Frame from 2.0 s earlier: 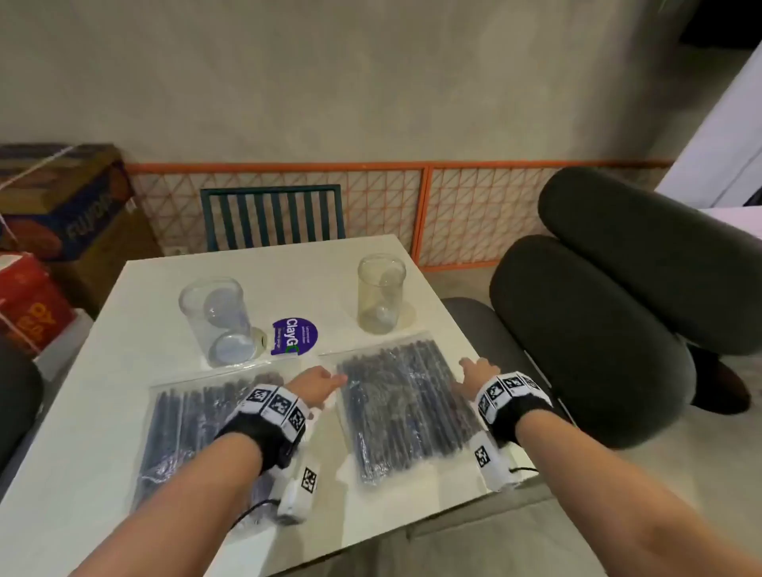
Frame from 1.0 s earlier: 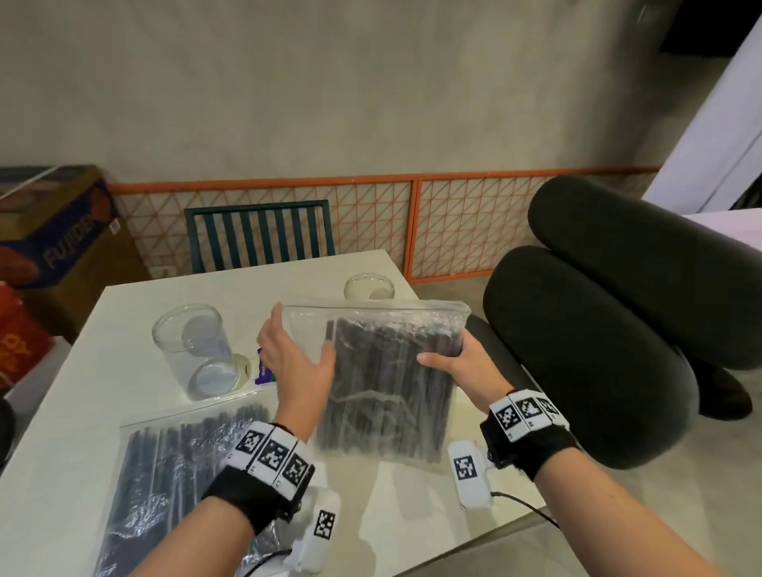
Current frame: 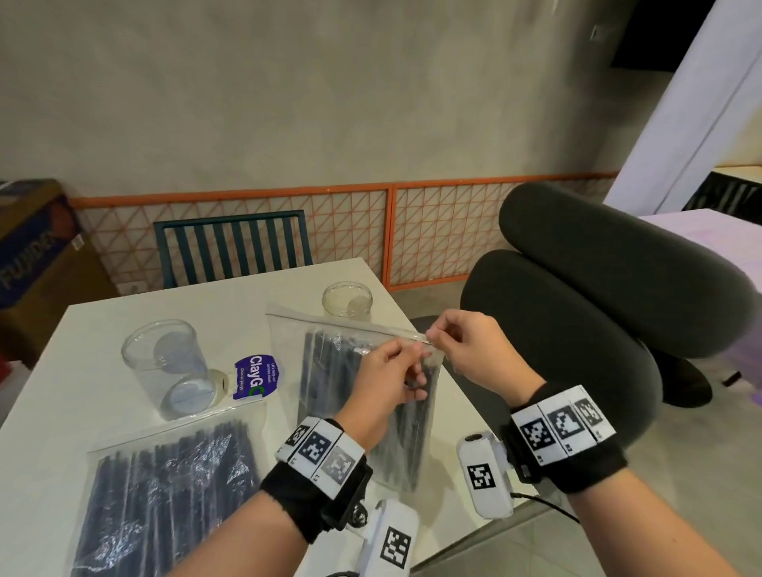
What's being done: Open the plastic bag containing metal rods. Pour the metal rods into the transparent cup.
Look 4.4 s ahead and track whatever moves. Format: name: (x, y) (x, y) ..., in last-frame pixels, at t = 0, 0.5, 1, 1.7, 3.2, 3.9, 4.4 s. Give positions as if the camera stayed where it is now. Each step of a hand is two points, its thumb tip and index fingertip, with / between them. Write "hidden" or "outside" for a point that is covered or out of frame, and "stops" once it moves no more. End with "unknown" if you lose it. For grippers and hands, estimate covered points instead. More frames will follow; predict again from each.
clear zip plastic bag: (355, 393) (349, 394) (347, 406) (343, 409) (349, 411) (349, 412) (348, 399)
bunch of wrapped dark rods: (357, 402) (358, 404) (360, 418) (356, 420) (360, 416) (349, 406) (352, 380)
left hand: (423, 344)/(431, 356) (384, 333)/(400, 353) (378, 346)/(390, 362) (330, 329)/(338, 340) (324, 330)/(325, 352) (319, 360)/(313, 402) (333, 402)/(342, 391)
right hand: (428, 328)/(431, 339) (408, 337)/(407, 346) (379, 337)/(380, 346) (355, 328)/(350, 337) (358, 326)/(361, 313) (395, 351)/(393, 359) (397, 366)/(388, 374)

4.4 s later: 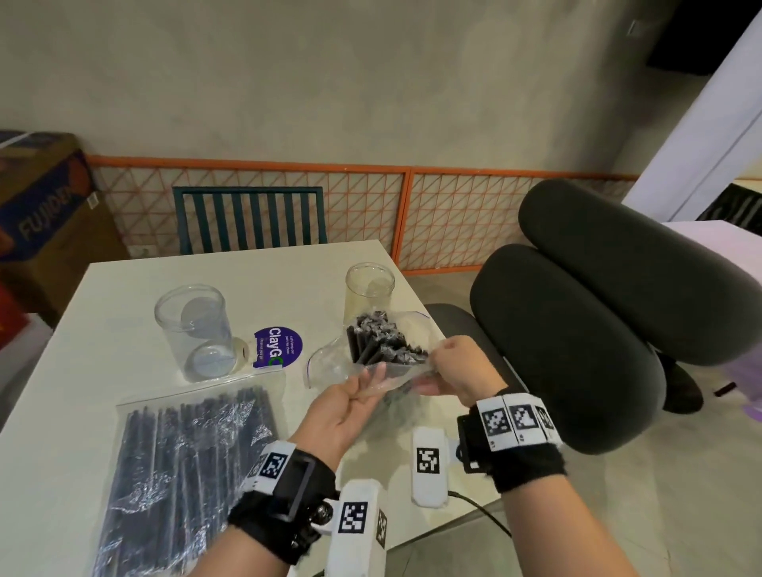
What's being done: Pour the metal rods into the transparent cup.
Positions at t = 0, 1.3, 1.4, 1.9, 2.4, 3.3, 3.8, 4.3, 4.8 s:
clear zip plastic bag: (379, 375) (378, 379) (378, 378) (375, 399) (372, 390) (366, 409) (373, 414) (364, 413) (362, 374)
bunch of wrapped dark rods: (383, 357) (383, 363) (383, 364) (373, 371) (371, 365) (361, 374) (371, 379) (367, 374) (353, 355)
left hand: (362, 377)/(369, 368) (388, 389)/(391, 383) (377, 406)/(378, 401) (339, 388)/(345, 381) (365, 389)/(366, 397) (335, 372)/(318, 350) (335, 388)/(348, 383) (326, 416)/(341, 401) (322, 338)/(340, 355)
right hand: (426, 347)/(417, 354) (406, 379)/(402, 376) (410, 390)/(405, 381) (409, 381)/(383, 369) (414, 363)/(409, 361) (388, 395)/(363, 388) (414, 381)/(399, 382) (400, 377)/(392, 380) (381, 317)/(369, 339)

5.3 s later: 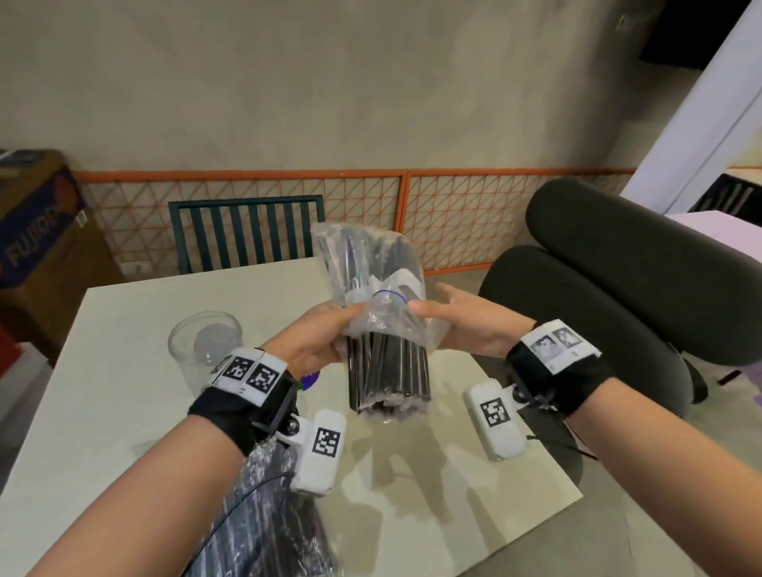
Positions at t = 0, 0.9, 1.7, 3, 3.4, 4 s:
clear zip plastic bag: (376, 285) (393, 200) (373, 214) (372, 207) (376, 215) (385, 217)
bunch of wrapped dark rods: (383, 333) (396, 217) (382, 230) (381, 220) (385, 232) (392, 233)
left hand: (382, 307)/(384, 312) (395, 222)/(381, 195) (387, 239)/(360, 214) (386, 229)/(362, 213) (387, 235)/(363, 212) (397, 252)/(375, 218)
right hand: (408, 309)/(402, 297) (400, 230)/(409, 192) (389, 235)/(387, 211) (389, 228)/(390, 204) (395, 235)/(394, 210) (404, 237)/(402, 209)

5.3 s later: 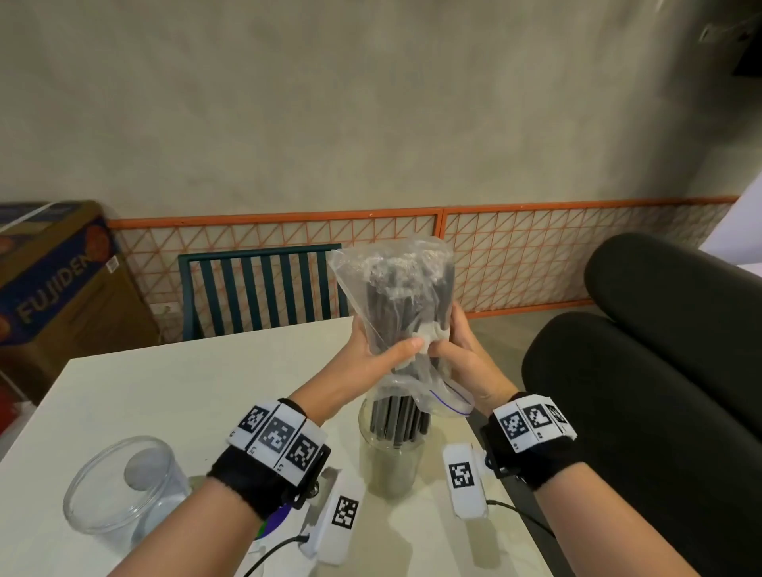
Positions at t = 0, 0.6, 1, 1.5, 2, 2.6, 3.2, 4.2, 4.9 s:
clear zip plastic bag: (401, 315) (402, 303) (401, 326) (388, 335) (384, 335) (388, 341) (384, 355) (368, 285) (371, 546)
bunch of wrapped dark rods: (402, 351) (400, 384) (403, 409) (389, 421) (385, 426) (388, 443) stops
left hand: (425, 338)/(397, 295) (402, 298)/(397, 272) (396, 317)/(385, 296) (388, 324)/(383, 302) (378, 328)/(384, 312) (378, 339)/(377, 332) (397, 360)/(382, 329) (337, 262)/(362, 252) outside/(345, 563)
right hand: (419, 347)/(427, 285) (415, 330)/(425, 281) (414, 350)/(419, 302) (397, 362)/(407, 305) (397, 350)/(402, 299) (411, 351)/(406, 318) (399, 364)/(409, 320) (446, 385)/(441, 308) (417, 498)/(425, 468)

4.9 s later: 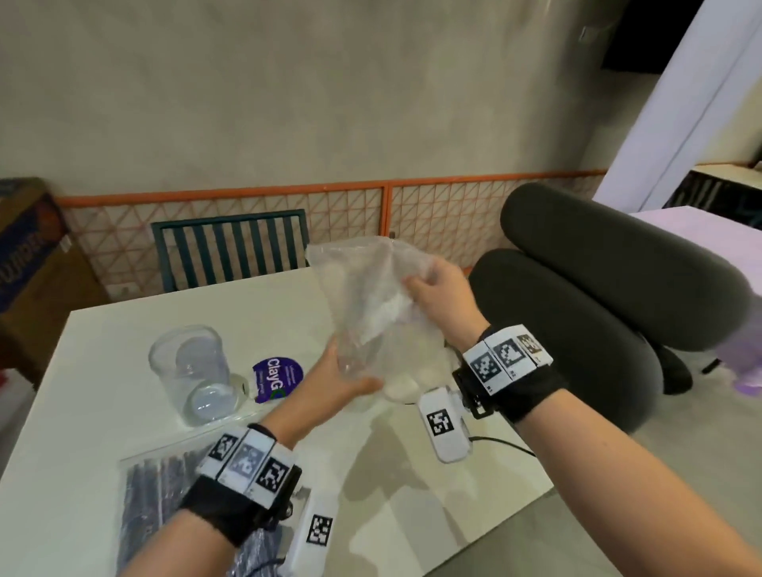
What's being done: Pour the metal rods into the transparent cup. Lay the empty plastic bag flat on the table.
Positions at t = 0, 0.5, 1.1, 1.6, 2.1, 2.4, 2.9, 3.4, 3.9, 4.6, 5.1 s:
clear zip plastic bag: (379, 315) (375, 312) (380, 359) (427, 288) (390, 450) (385, 439) (391, 444) (391, 449) (406, 451) stops
single wrapped dark rod: hidden hidden hidden hidden (327, 319) (327, 319) (327, 319) (327, 319) (327, 319) (319, 289) (319, 243)
left hand: (386, 370)/(365, 330) (339, 353)/(322, 341) (360, 422)/(358, 421) (382, 370)/(395, 369) (377, 445)/(376, 435) (401, 471)/(380, 420) (385, 448)/(365, 405) (389, 443)/(364, 415) (319, 325)/(315, 337) (323, 304)/(320, 308) (351, 286)/(347, 288)
right hand: (402, 278)/(403, 273) (415, 351)/(414, 339) (492, 360)/(501, 357) (568, 314)/(533, 300) (463, 459)/(455, 452) (433, 433)/(401, 405) (424, 444)/(398, 407) (425, 460)/(394, 422) (415, 361)/(412, 358) (407, 353)/(403, 353) (412, 359)/(409, 358)

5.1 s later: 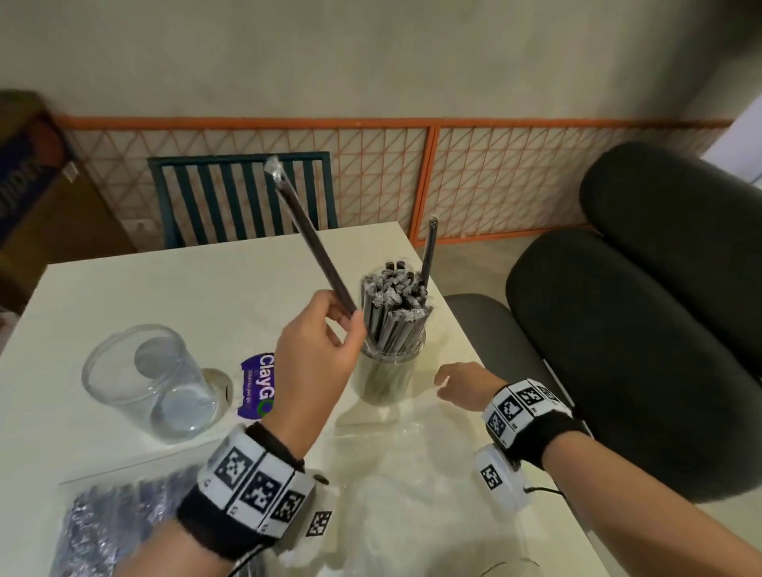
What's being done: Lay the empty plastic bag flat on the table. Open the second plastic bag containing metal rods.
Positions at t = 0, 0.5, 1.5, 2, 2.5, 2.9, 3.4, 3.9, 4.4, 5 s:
single wrapped dark rod: (314, 240) (361, 320) hidden hidden hidden hidden hidden hidden hidden hidden
clear zip bag of bluish rods: (137, 523) (137, 523) outside outside outside outside outside outside outside outside
left hand: (360, 309)/(354, 314) (371, 336)/(365, 331) (196, 483)/(161, 481) outside outside outside outside outside outside outside
right hand: (439, 387)/(435, 381) (432, 416)/(426, 408) (303, 498)/(307, 499) (219, 561)/(241, 545) (144, 556)/(137, 554) outside/(102, 519) outside/(139, 572) (197, 484)/(194, 509) (187, 437)/(172, 463) (84, 476)/(63, 511)

